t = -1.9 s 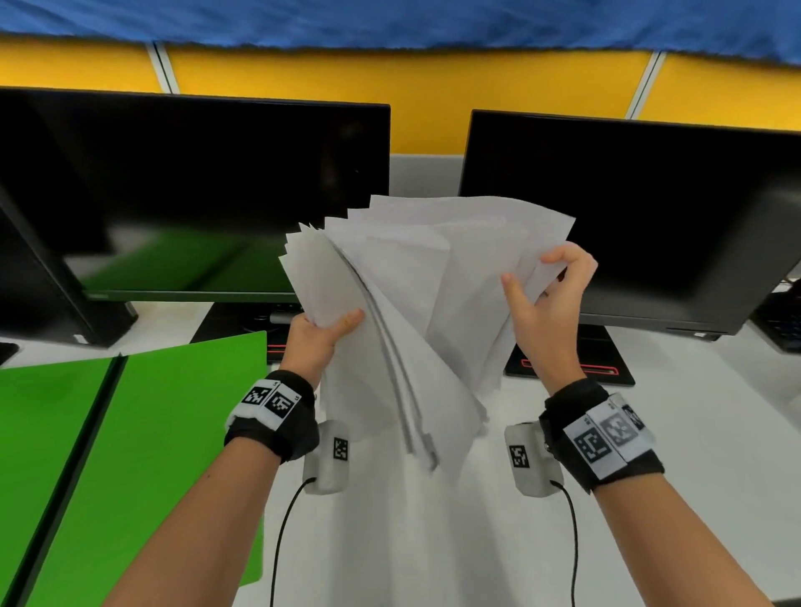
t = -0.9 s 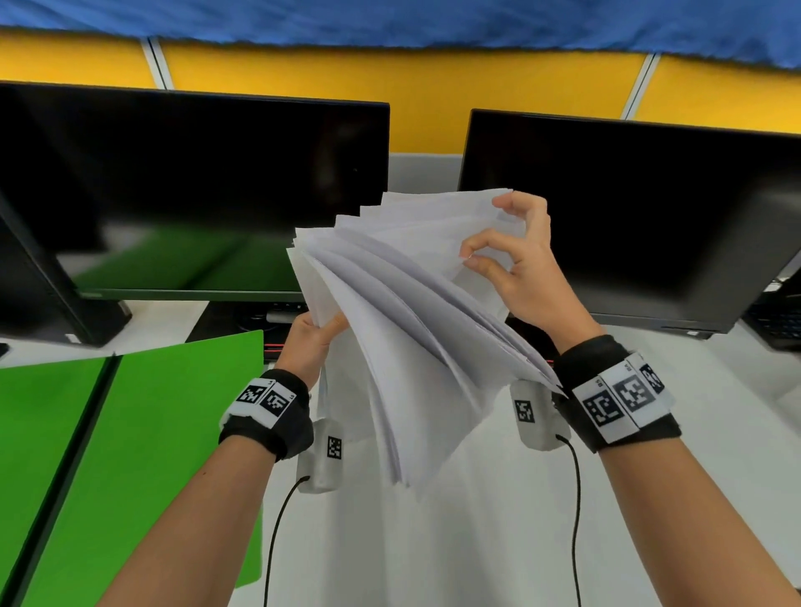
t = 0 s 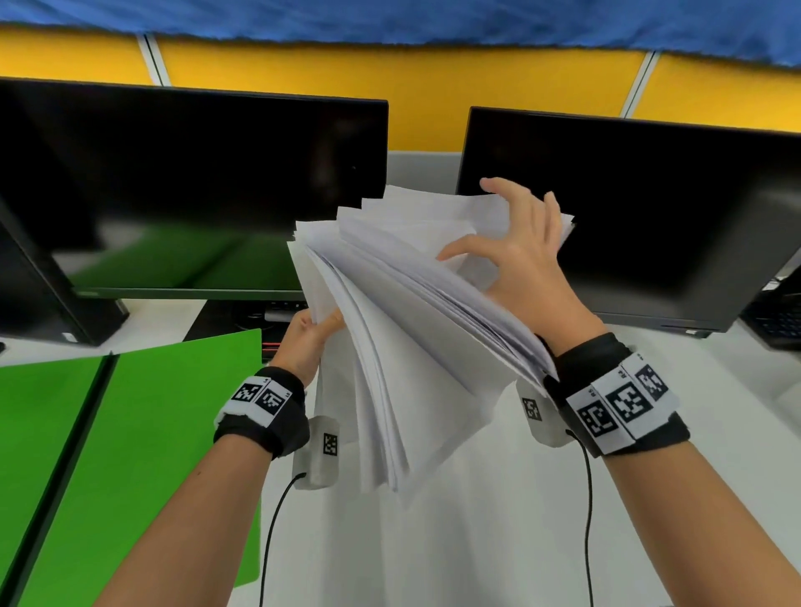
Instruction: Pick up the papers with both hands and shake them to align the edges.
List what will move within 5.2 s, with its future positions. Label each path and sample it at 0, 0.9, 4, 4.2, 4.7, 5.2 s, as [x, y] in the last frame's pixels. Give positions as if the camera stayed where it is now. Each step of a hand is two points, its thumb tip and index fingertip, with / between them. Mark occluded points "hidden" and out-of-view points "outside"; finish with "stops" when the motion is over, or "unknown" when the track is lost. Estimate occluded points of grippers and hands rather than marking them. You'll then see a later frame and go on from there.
stack of white papers: [411, 319] [399, 326] [427, 303] [414, 336] [416, 299] [423, 306]
left hand: [353, 317]/[366, 320] [343, 313]/[354, 310] [325, 295]/[338, 289] [334, 283]/[340, 282] [328, 281]/[336, 275] [367, 296]/[351, 275]
right hand: [452, 283]/[444, 265] [467, 300]/[427, 280] [497, 294]/[504, 282] [492, 298]/[484, 296] [469, 298]/[477, 273] [483, 289]/[492, 259]

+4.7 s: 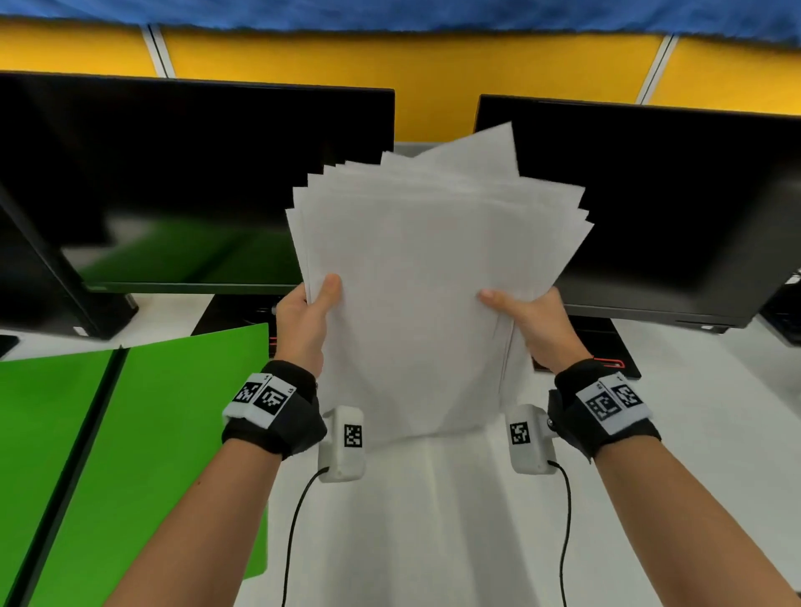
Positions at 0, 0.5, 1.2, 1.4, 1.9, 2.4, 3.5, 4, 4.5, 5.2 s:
stack of white papers: [423, 294] [430, 301] [433, 278] [440, 269] [430, 292] [386, 225] [449, 321] [449, 338] [452, 353] [446, 355]
left hand: [334, 275]/[342, 269] [373, 291]/[357, 269] [376, 250]/[365, 236] [377, 258]/[360, 245] [368, 278]/[348, 275] [311, 258]/[326, 271] [353, 341]/[337, 317] [346, 347]/[332, 326] [367, 352]/[358, 336] [365, 352]/[353, 334]
right hand: [478, 293]/[486, 267] [492, 284]/[502, 253] [490, 262]/[506, 241] [502, 269]/[516, 247] [485, 288]/[494, 266] [490, 324]/[501, 308] [555, 345]/[558, 323] [549, 357]/[553, 329] [559, 324]/[558, 319] [570, 299]/[584, 297]

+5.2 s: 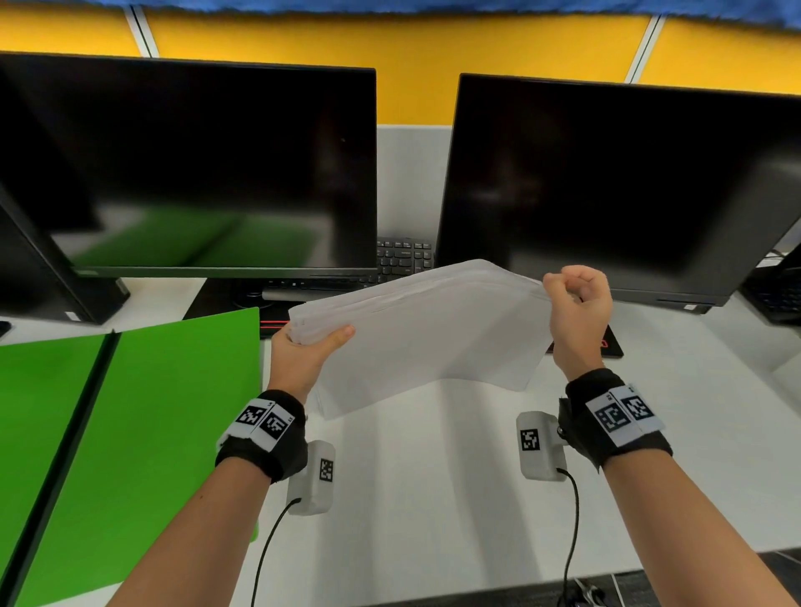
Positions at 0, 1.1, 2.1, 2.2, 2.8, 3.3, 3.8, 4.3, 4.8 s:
stack of white papers: [428, 332] [434, 333] [422, 333] [423, 338] [426, 317] [421, 333] [434, 307] [451, 262] [443, 297]
left hand: [350, 330]/[338, 312] [348, 328]/[316, 313] [344, 329]/[300, 306] [343, 331]/[301, 307] [335, 307]/[325, 297] [338, 314]/[334, 303] [339, 302]/[327, 287] [368, 252]/[362, 235] [387, 259]/[362, 231]
right hand: [548, 276]/[561, 273] [519, 315]/[525, 306] [532, 277]/[532, 267] [537, 281]/[536, 270] [515, 306]/[525, 292] [502, 286]/[512, 260] [490, 274]/[490, 268] [518, 270]/[520, 251] [507, 269]/[515, 245]

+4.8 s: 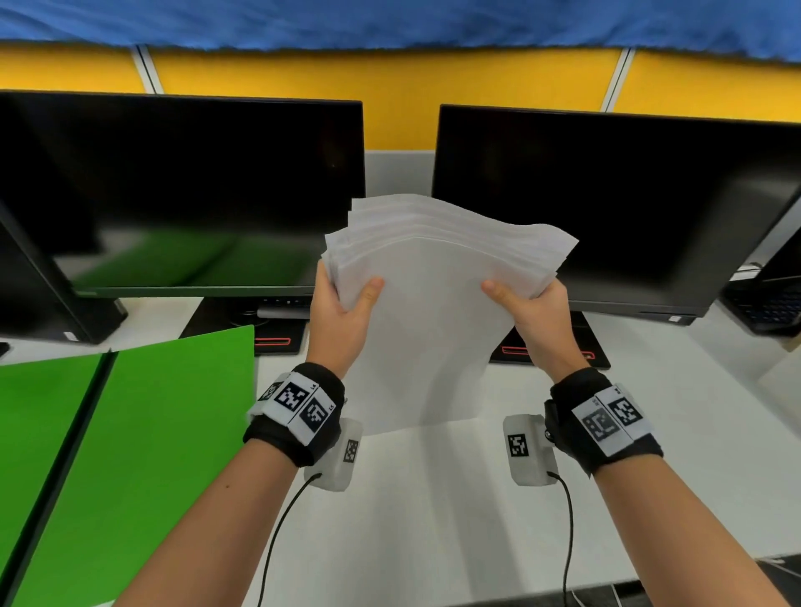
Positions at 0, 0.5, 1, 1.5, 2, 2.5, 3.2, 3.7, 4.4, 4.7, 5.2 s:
stack of white papers: [428, 310] [421, 257] [416, 303] [416, 321] [421, 325] [422, 325] [418, 322] [413, 316] [414, 311] [419, 321] [420, 325]
left hand: [373, 275]/[350, 249] [347, 227]/[339, 204] [361, 291]/[328, 270] [369, 310]/[334, 277] [379, 303]/[374, 265] [372, 264]/[359, 242] [379, 308]/[369, 298] [368, 293]/[352, 286] [369, 298]/[363, 302] [369, 289]/[368, 274] [381, 263]/[360, 259]
right hand: [487, 283]/[495, 261] [491, 233]/[493, 223] [469, 292]/[476, 276] [466, 311]/[472, 285] [470, 308]/[477, 268] [471, 306]/[480, 274] [457, 308]/[465, 289] [490, 240]/[484, 247] [455, 292]/[462, 275] [463, 308]/[473, 290] [455, 322]/[467, 300]

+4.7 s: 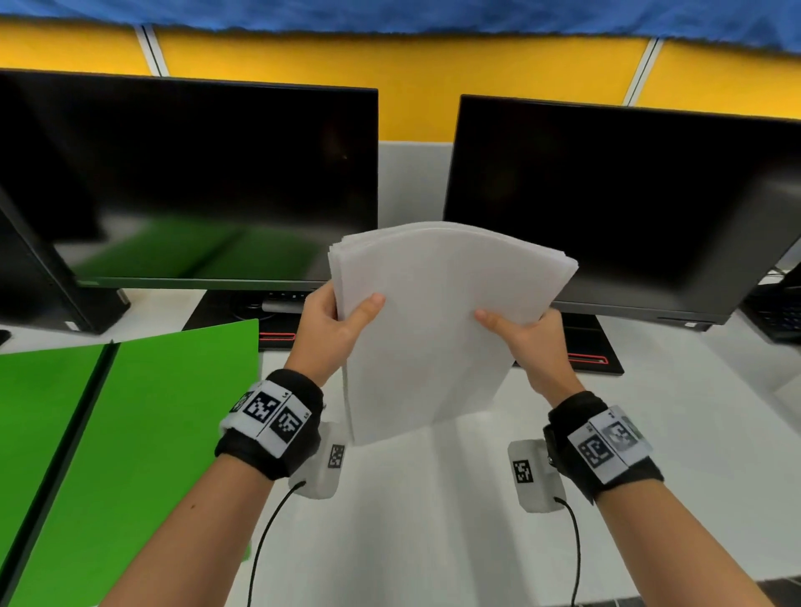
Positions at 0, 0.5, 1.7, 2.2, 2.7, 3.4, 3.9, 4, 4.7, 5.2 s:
stack of white papers: [433, 325] [435, 331] [428, 329] [362, 275] [407, 304] [438, 366] [435, 361] [436, 361] [437, 360] [436, 351]
left hand: [381, 290]/[381, 276] [398, 266]/[376, 262] [387, 340]/[373, 326] [331, 310]/[311, 307] [311, 319]/[304, 306] [351, 351]/[342, 342] [350, 351]/[341, 342] [353, 355]/[345, 344] [359, 359]/[350, 343] [351, 349]/[341, 335]
right hand: [478, 312]/[489, 293] [470, 327]/[482, 304] [462, 347]/[472, 329] [476, 374]/[476, 362] [498, 351]/[492, 328] [520, 360]/[525, 337] [519, 346]/[524, 331] [529, 331]/[525, 335] [543, 320]/[537, 323] [517, 341]/[526, 324]

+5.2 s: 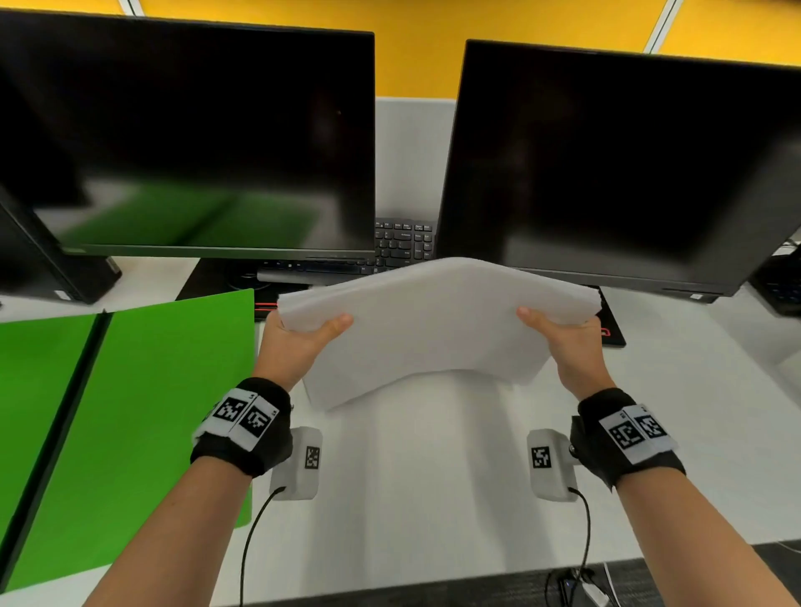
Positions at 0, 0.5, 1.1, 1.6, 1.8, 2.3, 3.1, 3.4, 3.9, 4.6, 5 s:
stack of white papers: [436, 322] [432, 328] [431, 337] [432, 338] [432, 338] [431, 329] [432, 334] [433, 332] [432, 329] stops
left hand: [347, 319]/[337, 305] [343, 303]/[325, 294] [326, 295]/[334, 293] [308, 288]/[318, 281] [349, 345]/[309, 284] [339, 306]/[328, 305] [316, 294]/[330, 287] [329, 289]/[326, 276] [342, 311]/[328, 295] [354, 328]/[342, 316] [357, 335]/[345, 322]
right hand: [519, 312]/[529, 295] [513, 324]/[526, 302] [510, 330]/[521, 305] [519, 327]/[519, 306] [523, 322]/[520, 303] [512, 317]/[521, 300] [518, 326]/[522, 301] [515, 323]/[522, 302] [521, 313]/[529, 298] [505, 334]/[516, 306] [503, 323]/[518, 303]

